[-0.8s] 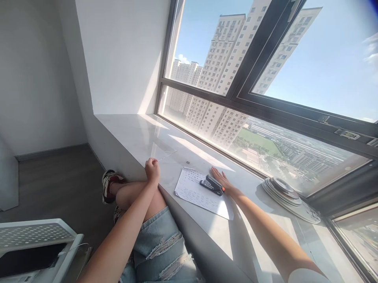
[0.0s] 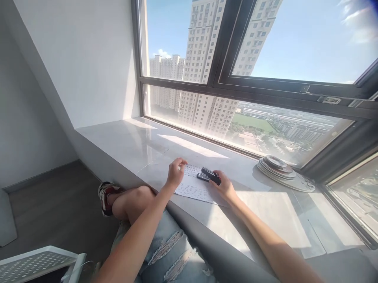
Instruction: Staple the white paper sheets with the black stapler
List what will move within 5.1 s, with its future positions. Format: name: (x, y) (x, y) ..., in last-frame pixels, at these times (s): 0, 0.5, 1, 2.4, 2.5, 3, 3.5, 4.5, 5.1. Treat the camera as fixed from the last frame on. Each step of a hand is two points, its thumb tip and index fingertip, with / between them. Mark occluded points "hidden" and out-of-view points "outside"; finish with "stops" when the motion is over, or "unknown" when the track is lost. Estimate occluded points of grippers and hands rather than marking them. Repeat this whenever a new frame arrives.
left hand: (181, 166)/(187, 165) (194, 178)/(194, 171) (195, 177)/(196, 175) (193, 166)/(197, 168) (193, 166)/(197, 169) (195, 167)/(198, 170) (193, 166)/(198, 171) (192, 169)/(195, 170) (191, 172)/(193, 169)
right hand: (211, 181)/(212, 173) (218, 184)/(213, 176) (217, 184)/(212, 176) (222, 180)/(214, 176) (223, 179)/(215, 176) (222, 180)/(213, 176) (221, 179)/(214, 177) (216, 185)/(205, 180) (215, 177)/(218, 174)

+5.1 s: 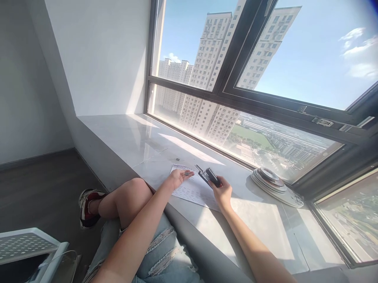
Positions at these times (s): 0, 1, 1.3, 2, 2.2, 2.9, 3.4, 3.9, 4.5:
small strip of staples: (178, 160) (178, 160) (178, 160) (178, 160) (180, 157) (183, 155) (194, 162) (198, 174) (196, 175)
left hand: (187, 173)/(189, 170) (204, 183)/(204, 179) (205, 184)/(205, 179) (178, 155)/(180, 154) (179, 159)/(181, 158) (185, 154)/(181, 154) (193, 162)/(193, 161) (197, 178)/(197, 176) (194, 177)/(194, 176)
right hand: (210, 181)/(213, 178) (200, 190)/(197, 185) (201, 189)/(198, 186) (229, 177)/(226, 175) (229, 181)/(226, 179) (227, 181)/(225, 179) (228, 183)/(226, 180) stops

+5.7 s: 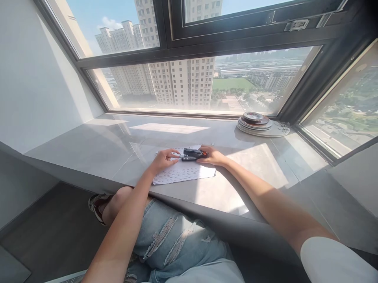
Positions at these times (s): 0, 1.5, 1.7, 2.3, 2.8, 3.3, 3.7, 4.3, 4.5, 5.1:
black stapler: (193, 154) (192, 154) (192, 154) (209, 145) (209, 146) (210, 152) (207, 154) stops
white handwritten paper sheets: (184, 167) (184, 167) (181, 166) (181, 163) (176, 161) (176, 164) stops
left hand: (179, 161)/(180, 155) (163, 149)/(161, 148) (163, 152)/(163, 152) (157, 148)/(161, 149) (152, 147)/(155, 148) (151, 149)/(155, 149) stops
right hand: (198, 160)/(201, 157) (194, 156)/(189, 148) (195, 156)/(190, 147) (214, 147)/(209, 140) (213, 150)/(209, 143) (211, 153)/(206, 152) (203, 148)/(207, 155) stops

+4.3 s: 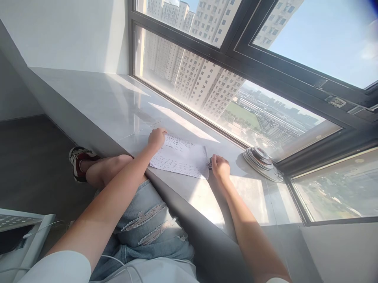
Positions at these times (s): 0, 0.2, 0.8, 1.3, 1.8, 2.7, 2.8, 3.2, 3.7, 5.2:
white handwritten paper sheets: (180, 157) (180, 157) (180, 157) (180, 157) (180, 157) (179, 157) (179, 157) (179, 157) (177, 157) (184, 168)
left hand: (163, 133)/(167, 133) (164, 133)/(167, 134) (164, 133)/(167, 134) (164, 134)/(167, 134) (164, 134)/(166, 134) (163, 133)/(167, 134) (164, 133)/(167, 134) (163, 134)/(167, 134) (163, 135)/(166, 134) (173, 140)/(174, 142)
right hand: (215, 156)/(215, 165) (215, 156)/(215, 165) (213, 157)/(214, 166) (212, 157)/(213, 166) (212, 156)/(212, 165) (209, 157)/(211, 165) (208, 157)/(211, 164) (208, 158)/(210, 164) (207, 159)/(208, 162) (189, 160)/(193, 165)

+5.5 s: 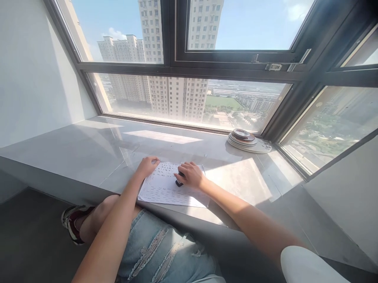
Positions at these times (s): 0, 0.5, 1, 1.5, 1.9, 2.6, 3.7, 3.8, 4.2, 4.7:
black stapler: (181, 178) (202, 174) (200, 173) (200, 173) (200, 173) (200, 173) (183, 167) (183, 169) (188, 167) (182, 170)
white handwritten paper sheets: (172, 186) (193, 182) (190, 182) (190, 182) (161, 197) (163, 194) (182, 173) (181, 175) stops
left hand: (159, 161)/(160, 162) (158, 159)/(158, 162) (155, 157)/(156, 161) (151, 157)/(152, 162) (138, 154)/(141, 159) (131, 155)/(134, 160) (162, 167)/(165, 161) (161, 167)/(164, 161) (159, 168)/(162, 163) (167, 171)/(169, 163)
right hand: (175, 174)/(182, 176) (193, 168)/(201, 172) (209, 153)/(208, 155) (199, 162)/(192, 156) (169, 160)/(161, 154) (164, 157)/(159, 154) (194, 154)/(190, 156) (194, 156)/(190, 159) (192, 167)/(191, 163) (197, 163)/(192, 163)

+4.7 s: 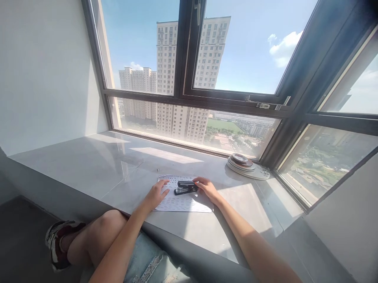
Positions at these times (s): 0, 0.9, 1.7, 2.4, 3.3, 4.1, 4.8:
left hand: (169, 189)/(171, 181) (169, 193)/(172, 184) (170, 193)/(171, 184) (167, 182)/(169, 178) (160, 181)/(164, 178) (168, 188)/(173, 180) (181, 196)/(179, 191)
right hand: (198, 183)/(193, 183) (196, 178)/(191, 182) (190, 189)/(190, 184) (195, 186)/(191, 182) (193, 183)/(192, 179) (191, 184)/(195, 180) (180, 201)/(172, 197)

